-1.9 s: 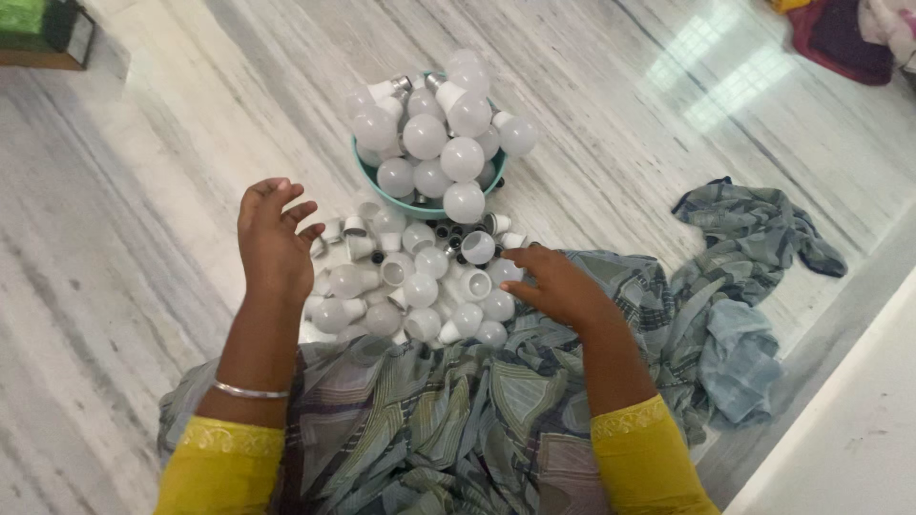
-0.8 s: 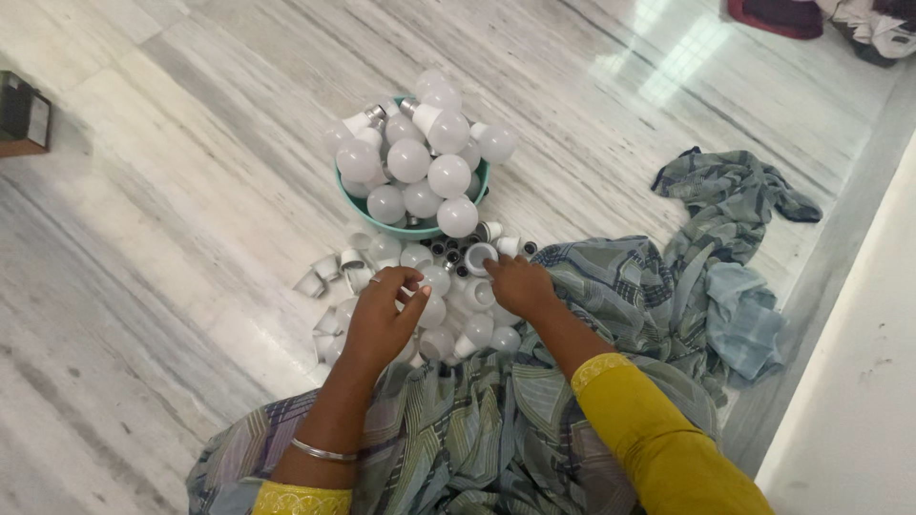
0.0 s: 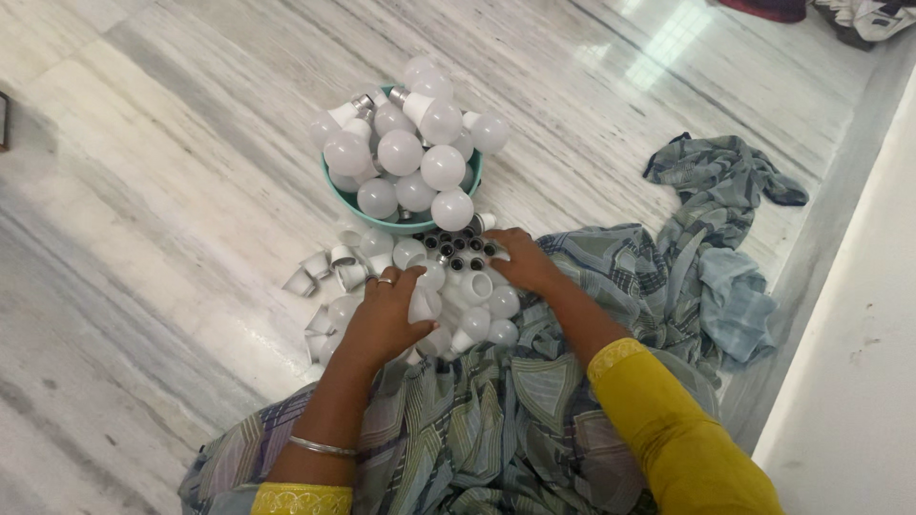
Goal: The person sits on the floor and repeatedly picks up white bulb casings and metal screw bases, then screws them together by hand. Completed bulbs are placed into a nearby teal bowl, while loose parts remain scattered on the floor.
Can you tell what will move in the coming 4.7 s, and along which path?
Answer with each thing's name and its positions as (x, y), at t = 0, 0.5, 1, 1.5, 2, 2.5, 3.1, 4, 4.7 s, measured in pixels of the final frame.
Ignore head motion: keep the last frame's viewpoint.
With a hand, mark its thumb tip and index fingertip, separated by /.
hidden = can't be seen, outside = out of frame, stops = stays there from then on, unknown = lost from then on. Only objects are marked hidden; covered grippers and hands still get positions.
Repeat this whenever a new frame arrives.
frosted bulb dome: (422, 303) (426, 302) (428, 304) (430, 305) (439, 326) (440, 335) (451, 336) (455, 352) (449, 345)
white bulb housing: (503, 241) (506, 239) (532, 236) (531, 264) (498, 311) (482, 312) (486, 321) (485, 337) (476, 331)
left hand: (433, 329)/(420, 269) (431, 324)/(423, 272) (432, 324)/(424, 277) (449, 321)/(435, 271) (467, 330)/(448, 294) (434, 297)/(454, 303) (461, 316)/(462, 309) (459, 313)/(476, 313) (448, 314)/(461, 308)
right hand: (485, 265)/(482, 235) (492, 252)/(499, 240) (523, 244)/(528, 238) (541, 246)/(542, 245) (515, 255)/(488, 281) (488, 300)/(476, 286) (476, 308)/(481, 303) (474, 331)/(478, 315) (476, 320)/(476, 294)

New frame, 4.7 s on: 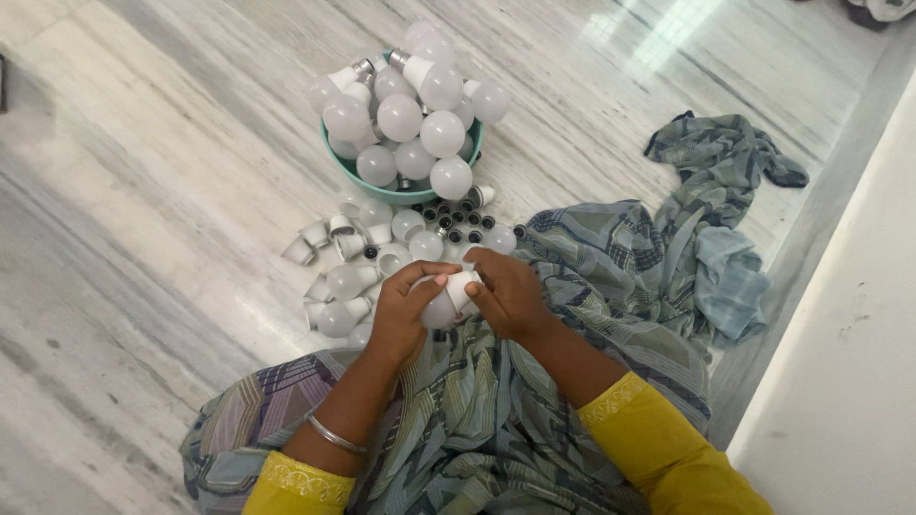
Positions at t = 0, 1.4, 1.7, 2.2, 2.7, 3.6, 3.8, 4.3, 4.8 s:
frosted bulb dome: (437, 305) (445, 334) (448, 337) (446, 338) (454, 333) (440, 327) (438, 329) (443, 328) (439, 314)
white bulb housing: (464, 289) (479, 329) (477, 335) (468, 335) (482, 340) (468, 328) (465, 329) (463, 322) (453, 304)
left hand: (438, 279)/(451, 274) (448, 305)/(469, 311) (454, 307)/(472, 316) (452, 307)/(457, 291) (455, 312)/(464, 306) (436, 291)/(457, 298) (433, 295)/(455, 303) (435, 300)/(460, 288) (425, 285)/(447, 265)
right hand: (465, 284)/(467, 261) (469, 347)/(486, 321) (465, 348)/(479, 331) (474, 339)/(475, 328) (488, 335)/(481, 327) (452, 352)/(458, 308) (458, 364)/(460, 312) (466, 320)/(463, 300) (453, 288)/(447, 286)

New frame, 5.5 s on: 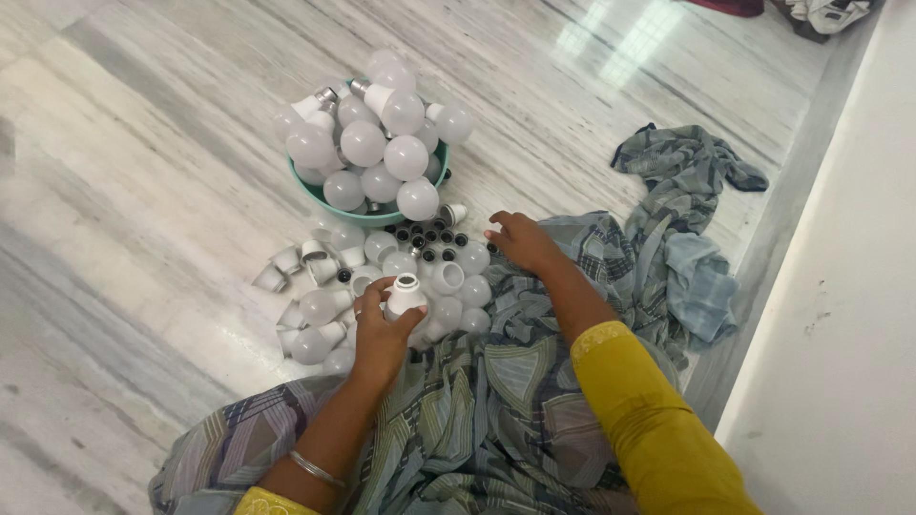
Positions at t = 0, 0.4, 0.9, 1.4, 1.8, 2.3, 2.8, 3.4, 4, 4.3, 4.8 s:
frosted bulb dome: (404, 310) (408, 312) (409, 320) (417, 316) (414, 321) (414, 329) (421, 340) (415, 341) (418, 348) stops
white bulb housing: (406, 292) (410, 296) (422, 307) (427, 302) (426, 307) (423, 318) (427, 328) (413, 311) (417, 320) (417, 327) (418, 331)
metal bulb base cap: (491, 246) (490, 246) (474, 260) (441, 284) (444, 291) (440, 306) (436, 313) (408, 283) (414, 293) (414, 301) (413, 301)
left hand: (423, 308)/(397, 279) (430, 313)/(399, 285) (438, 325)/(408, 294) (445, 321)/(416, 292) (443, 324)/(423, 294) (434, 337)/(422, 307) (444, 342)/(433, 306) (400, 308)/(425, 287) (396, 285)/(426, 290) (398, 292)/(429, 299) (414, 303)/(434, 290)
right hand: (488, 235)/(494, 219) (493, 256)/(485, 242) (469, 268)/(462, 235) (445, 288)/(431, 271) (451, 304)/(433, 285) (444, 318)/(428, 302) (438, 325)/(419, 296) (424, 380)/(414, 255) (421, 375)/(409, 271) (416, 376)/(409, 282) (412, 380)/(412, 280)

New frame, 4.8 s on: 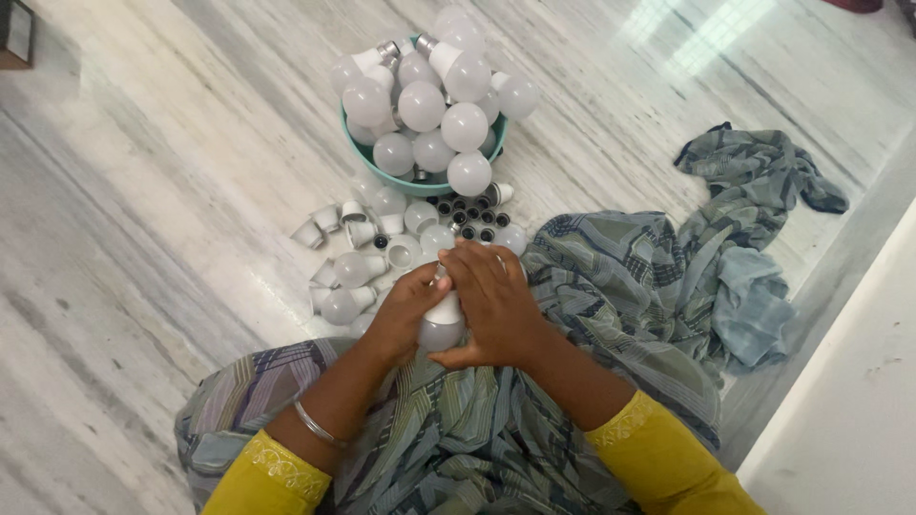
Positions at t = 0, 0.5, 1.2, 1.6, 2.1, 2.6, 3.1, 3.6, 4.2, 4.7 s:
frosted bulb dome: (441, 332) (444, 339) (565, 199) (568, 204) (572, 211) stops
white bulb housing: (444, 308) (447, 311) (572, 180) (572, 185) stops
metal bulb base cap: (442, 276) (439, 284) (576, 166) (575, 173) (573, 180) stops
frosted bulb dome: (366, 189) (366, 189) (366, 189) (366, 189) (366, 189) (366, 189) (366, 189) (368, 194) (374, 221) (454, 320)
white bulb housing: hidden hidden hidden hidden hidden hidden hidden hidden (507, 206) (520, 275)
white housing with metal rim: (501, 193) (501, 193) (501, 193) (501, 193) (494, 201) (506, 217) stops
left hand: (443, 278)/(464, 268) (438, 285)/(459, 269) (466, 280)/(463, 274) (489, 297)/(480, 282) (509, 328)/(497, 305) (385, 251)/(370, 229) (359, 204)/(368, 195) (367, 192)/(375, 180) (373, 203)/(376, 204) (473, 308)/(458, 290)
right hand: (431, 356)/(444, 255) (432, 351)/(435, 257) (557, 225)/(556, 181) (524, 168)/(519, 136) (492, 211)/(491, 195) (513, 278)/(504, 246) (506, 287)/(495, 251) (479, 217)/(474, 197) (497, 210)/(498, 196) (541, 251)/(523, 252)

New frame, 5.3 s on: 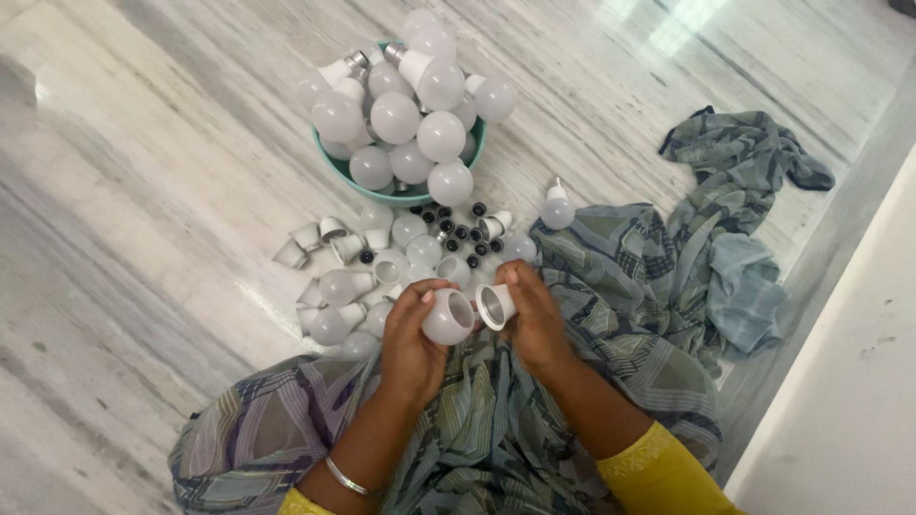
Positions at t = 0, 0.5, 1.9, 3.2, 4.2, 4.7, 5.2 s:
frosted bulb dome: (448, 316) (454, 328) (461, 343) (472, 368) (478, 366) (445, 348) (454, 350)
white bulb housing: (495, 305) (516, 310) (481, 335) (490, 363) (493, 358) (478, 339) (486, 342)
left hand: (426, 296)/(443, 289) (447, 315)/(461, 293) (454, 308)/(478, 311) (461, 346)/(477, 342) (473, 348)/(491, 335) (440, 329)/(456, 323) (449, 316)/(468, 320)
right hand: (515, 274)/(496, 289) (532, 275)/(505, 294) (487, 312)/(482, 312) (500, 345)/(489, 338) (496, 322)/(482, 331) (480, 312)/(470, 322) (474, 351)/(479, 328)

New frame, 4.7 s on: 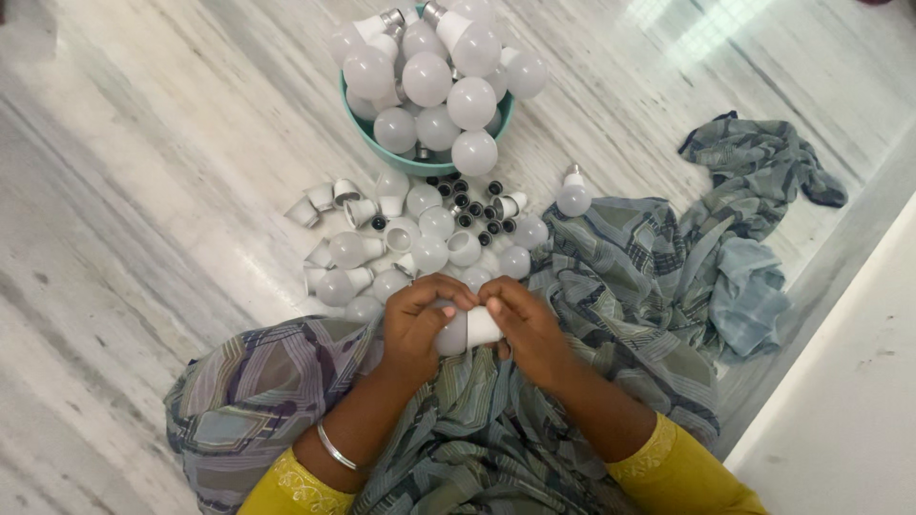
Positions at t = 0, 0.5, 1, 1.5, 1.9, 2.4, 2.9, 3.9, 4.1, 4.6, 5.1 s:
frosted bulb dome: (451, 332) (458, 335) (460, 330) (464, 329) (462, 329) (464, 331) (472, 334) (476, 350) (472, 354) (427, 331) (451, 344)
white bulb housing: (484, 326) (493, 329) (497, 322) (499, 321) (498, 324) (494, 326) (500, 329) (496, 351) (500, 333) (453, 315) (479, 345)
left hand: (447, 312)/(464, 308) (456, 300)/(475, 306) (455, 298)/(474, 299) (455, 298)/(475, 297) (455, 298)/(476, 298) (459, 304)/(471, 299) (466, 306)/(479, 305) (473, 337)/(483, 320) (475, 322)/(492, 320) (408, 292)/(440, 296) (445, 300)/(465, 317)
right hand: (489, 299)/(476, 308) (480, 337)/(486, 315) (486, 331)/(494, 311) (487, 333)/(491, 307) (483, 334)/(486, 307) (489, 337)/(488, 307) (496, 330)/(495, 312) (501, 347)/(491, 326) (489, 328)/(489, 310) (490, 324)/(495, 272) (477, 391)/(463, 318)

